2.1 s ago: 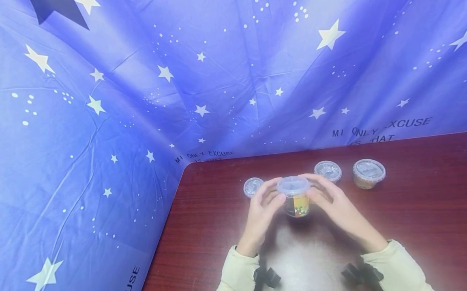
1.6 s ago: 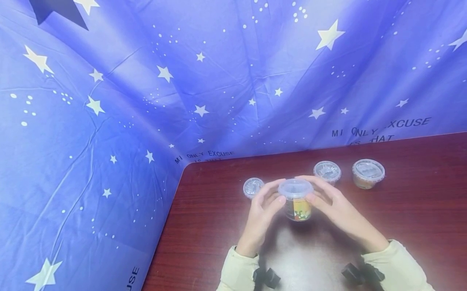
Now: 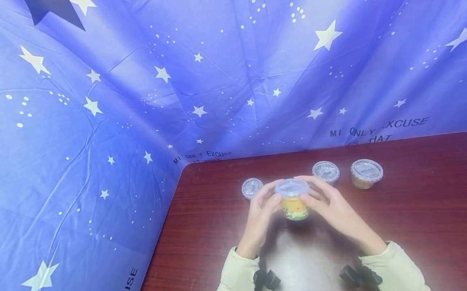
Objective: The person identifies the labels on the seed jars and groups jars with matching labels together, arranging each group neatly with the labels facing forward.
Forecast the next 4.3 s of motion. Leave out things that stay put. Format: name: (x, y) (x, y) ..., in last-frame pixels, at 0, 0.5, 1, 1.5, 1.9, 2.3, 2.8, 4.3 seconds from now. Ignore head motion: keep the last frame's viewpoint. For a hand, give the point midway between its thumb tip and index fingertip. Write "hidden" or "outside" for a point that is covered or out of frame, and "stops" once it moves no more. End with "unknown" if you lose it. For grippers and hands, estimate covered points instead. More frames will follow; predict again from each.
seed jar with yellow label: (293, 200) (295, 195) (293, 196) (292, 197) (293, 200) (295, 196) (293, 196) (277, 207)
left hand: (286, 189) (286, 189) (288, 189) (286, 189) (287, 189) (290, 190) (289, 189) (271, 202)
right hand: (303, 187) (306, 184) (303, 187) (305, 185) (304, 187) (305, 185) (303, 187) (286, 200)

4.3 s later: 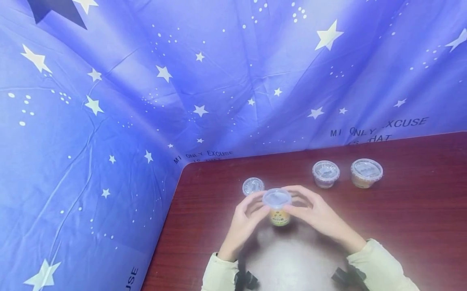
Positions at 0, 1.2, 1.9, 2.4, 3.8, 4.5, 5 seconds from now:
seed jar with yellow label: (278, 206) (259, 217) stops
left hand: (272, 201) (255, 214) (250, 214) (242, 209) (274, 203) (294, 200) (307, 195)
right hand: (287, 199) (264, 215) (259, 218) (265, 213) (305, 200) (325, 199) (335, 194)

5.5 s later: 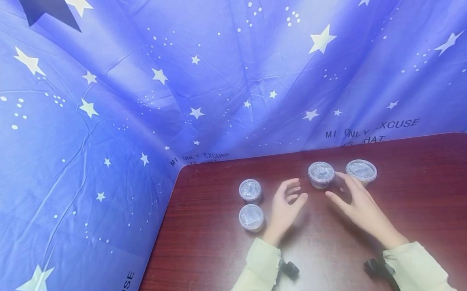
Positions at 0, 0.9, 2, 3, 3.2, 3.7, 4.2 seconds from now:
seed jar with purple label: (321, 175) (321, 174) (320, 175) (313, 181) (312, 184) (306, 189) (304, 194)
left hand: (308, 188) (315, 177) (317, 175) (309, 179) (306, 181) (299, 184) (296, 187)
right hand: (335, 184) (336, 175) (331, 175) (326, 179) (325, 182) (321, 184) (320, 184)

